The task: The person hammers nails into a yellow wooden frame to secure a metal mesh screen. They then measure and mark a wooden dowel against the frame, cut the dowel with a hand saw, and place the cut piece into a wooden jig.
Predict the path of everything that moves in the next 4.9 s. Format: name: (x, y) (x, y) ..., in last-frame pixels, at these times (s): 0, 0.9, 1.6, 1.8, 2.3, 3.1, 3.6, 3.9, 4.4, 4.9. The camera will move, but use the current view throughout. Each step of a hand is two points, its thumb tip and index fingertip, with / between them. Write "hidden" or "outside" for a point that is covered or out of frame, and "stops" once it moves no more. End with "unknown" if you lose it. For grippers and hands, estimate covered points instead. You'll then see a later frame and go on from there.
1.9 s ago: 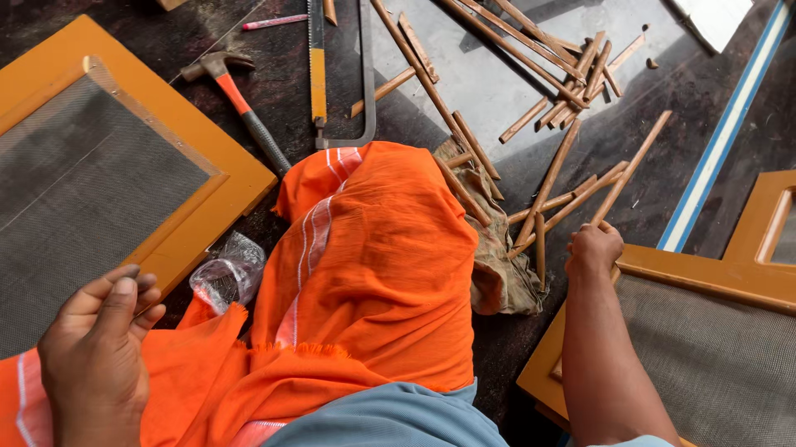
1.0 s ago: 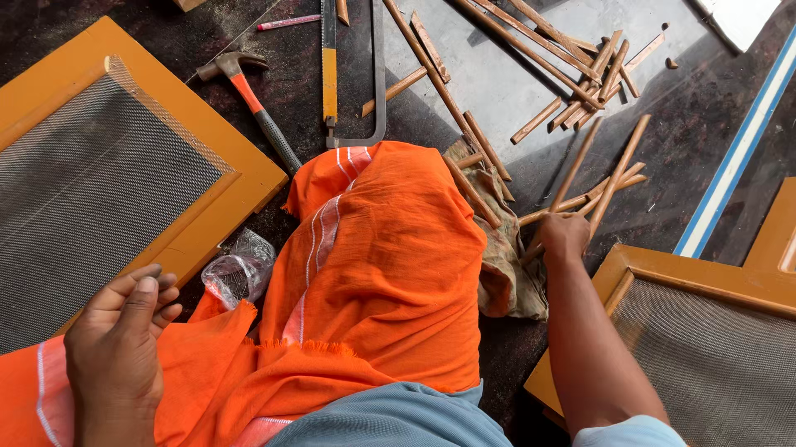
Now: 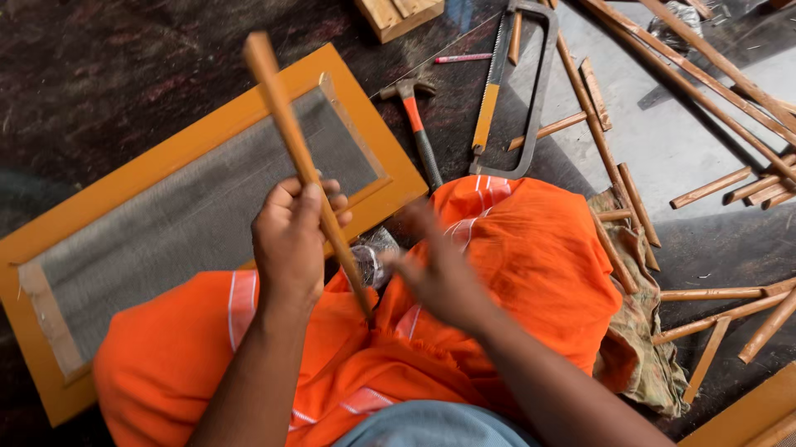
wooden dowel strip: (308, 174) (312, 209) (366, 147) stops
left hand: (317, 189)/(327, 184) (259, 170)/(221, 150) (388, 168)/(352, 123) (384, 166)/(349, 121) (384, 167)/(354, 122) (378, 168)/(352, 124) (345, 168)/(358, 128) (360, 167)/(353, 126) stops
right hand: (380, 256)/(402, 200) (399, 266)/(383, 255) (402, 203)/(402, 182) (404, 203)/(403, 182) (399, 201)/(398, 180) (399, 212)/(402, 183) (400, 212)/(405, 187) (395, 211)/(399, 186) stops

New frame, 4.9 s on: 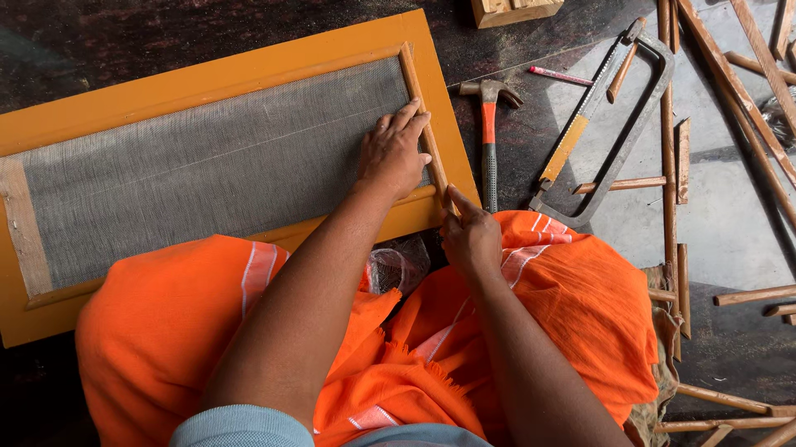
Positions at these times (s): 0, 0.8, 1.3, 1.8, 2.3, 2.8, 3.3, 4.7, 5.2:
wooden dowel strip: (429, 138) (429, 138) (431, 139) (433, 149) stops
pink pen: (560, 76) (560, 76) (560, 76) (560, 76) (555, 83) (544, 100) (445, 220) (426, 215) (428, 216)
left hand: (425, 160)/(424, 114) (424, 161)/(423, 113) (427, 160)/(425, 115) (427, 162)/(425, 119) (428, 166)/(427, 121) (425, 172)/(425, 127) stops
right hand: (445, 212)/(453, 186) (445, 213)/(453, 187) (449, 214)/(455, 187) (504, 178)/(510, 170) (562, 109)/(563, 82) (573, 85)/(568, 106) (440, 206)/(445, 201) (427, 214)/(433, 205) (425, 213)/(432, 203)

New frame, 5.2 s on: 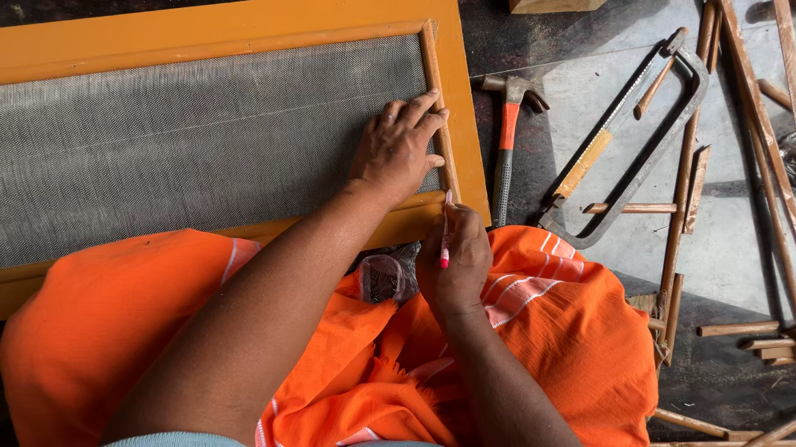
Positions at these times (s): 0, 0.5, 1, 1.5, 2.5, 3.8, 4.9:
wooden dowel strip: (445, 139) (443, 136) (441, 137) (440, 125) (557, 97) (561, 125) (561, 125)
wooden dowel strip: hidden hidden (780, 443) (780, 443) (780, 443) outside (763, 300)
pink pen: (445, 230) (445, 227) (470, 232) (494, 221) (657, 192) (731, 422) outside
left hand: (438, 165)/(441, 113) (436, 164)/(441, 112) (437, 163)/(442, 113) (442, 157)/(453, 104) (357, 254)/(357, 215) (406, 255)/(405, 214) (435, 301)/(447, 248)
right hand: (437, 218)/(446, 208) (439, 216)/(446, 207) (453, 217)/(464, 205) (466, 218)/(473, 197) (605, 171)/(628, 162) (671, 382)/(699, 397) (742, 393)/(782, 386)

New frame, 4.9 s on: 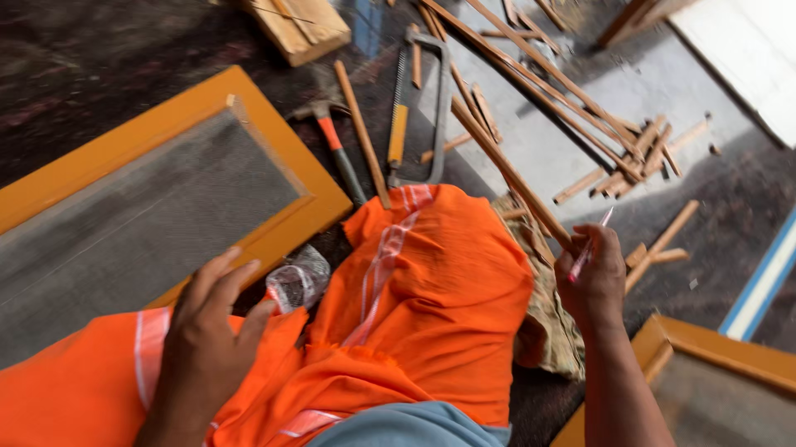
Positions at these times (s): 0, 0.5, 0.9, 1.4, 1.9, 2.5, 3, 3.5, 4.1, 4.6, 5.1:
wooden dowel strip: (516, 180) (354, 259) (236, 343) outside outside outside outside outside outside outside outside
pink pen: (591, 245) (489, 281) (443, 279) (218, 242) (253, 267) (247, 279) (249, 279) (249, 286) (249, 287) (142, 308) outside
left hand: (270, 307)/(250, 263) (195, 320)/(78, 279) (154, 378)/(123, 340) outside outside outside outside outside outside outside outside
right hand: (567, 250)/(579, 229) (462, 294)/(466, 267) (413, 296)/(411, 262) (206, 265)/(177, 226) (258, 295)/(226, 265) (253, 307)/(221, 279) (255, 306)/(225, 279) (254, 310)/(225, 286) (254, 313)/(224, 288) (120, 325)/(134, 296) outside

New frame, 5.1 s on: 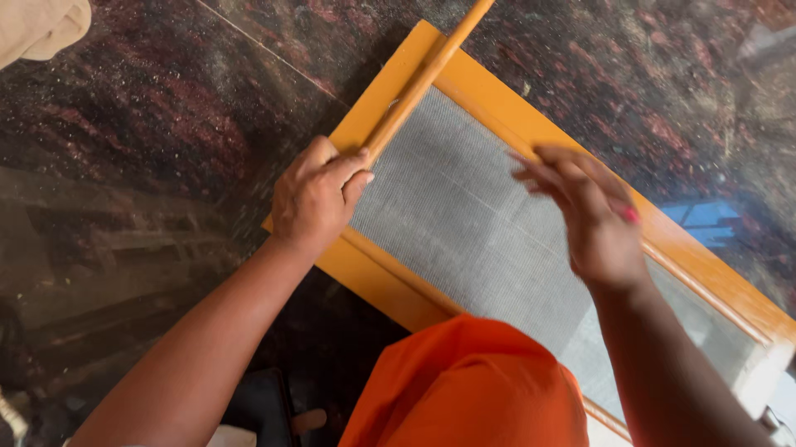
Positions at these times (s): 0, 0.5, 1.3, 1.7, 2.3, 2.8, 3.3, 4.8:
wooden dowel strip: outside outside outside outside outside outside outside (727, 441)
wooden dowel strip: (425, 81) (431, 81) (430, 91) (427, 94) (422, 96) (425, 98) (421, 52) (790, 284)
pink pen: (578, 186) (459, 104) (438, 112) (438, 112) (440, 109) (447, 110) (638, 363) (695, 404)
claw hammer with orange and grey handle: (738, 446) (738, 446) (738, 446) (738, 446) (738, 446) (738, 446) (738, 446) (707, 398)
left hand: (371, 173)/(363, 159) (369, 183)/(365, 164) (371, 186)/(368, 163) (370, 187)/(368, 163) (368, 184)/(365, 161) (368, 185)/(368, 162) (383, 156)/(383, 140) (654, 332)/(644, 312)
right hand: (573, 174)/(543, 160) (459, 90)/(459, 94) (461, 103)/(458, 97) (458, 103)/(456, 97) (457, 100)/(455, 94) (462, 96)/(460, 91) (673, 351)/(650, 350) outside/(733, 443)

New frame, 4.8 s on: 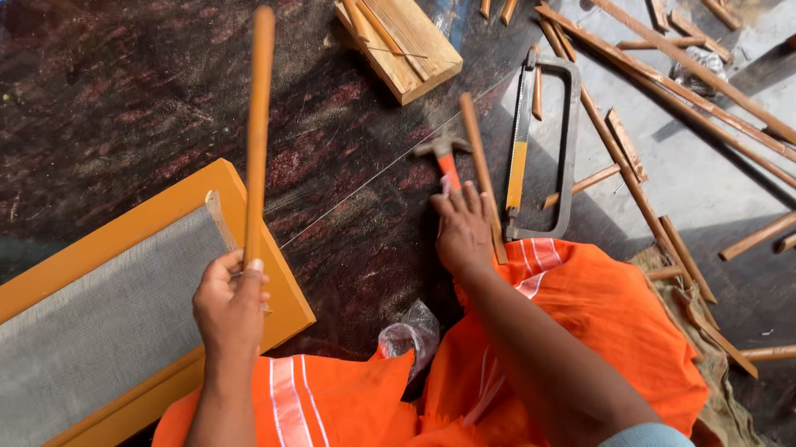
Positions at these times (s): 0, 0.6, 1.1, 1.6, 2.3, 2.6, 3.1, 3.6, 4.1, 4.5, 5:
wooden dowel strip: (483, 176) (523, 199) stops
wooden dowel strip: (257, 155) (234, 158) (247, 134) (251, 136) (228, 152) (236, 151) (292, 166) (367, 200) (363, 213) (368, 214) (370, 204)
pink pen: (445, 189) (414, 314) (404, 334) stops
claw hammer with orange and grey handle: (449, 174) (501, 204) stops
wooden jig block: (400, 45) (400, 45) (405, 42) (386, 101) (392, 203) (401, 198) stops
small wooden dowel offcut: (379, 27) (379, 27) (379, 27) (379, 27) (379, 27) (422, 72) (481, 26) (481, 26) hidden hidden hidden
left hand: (255, 266)/(251, 260) (241, 258)/(239, 252) (255, 249)/(260, 245) (249, 249)/(249, 248) (230, 250)/(231, 247) (236, 244)/(237, 240) (270, 259)/(264, 250) (339, 262)/(327, 252) (319, 250)/(317, 252) (341, 279)/(335, 284) (344, 273)/(353, 225)
right hand: (443, 217)/(435, 202) (418, 326)/(413, 302) (406, 105)/(447, 68) (360, 153)/(405, 121) (344, 233)/(346, 207) (359, 169)/(381, 130) (386, 187)/(410, 163) (412, 294)/(424, 265) (409, 272)/(421, 247) (413, 270)/(425, 247) (396, 292)/(396, 239)

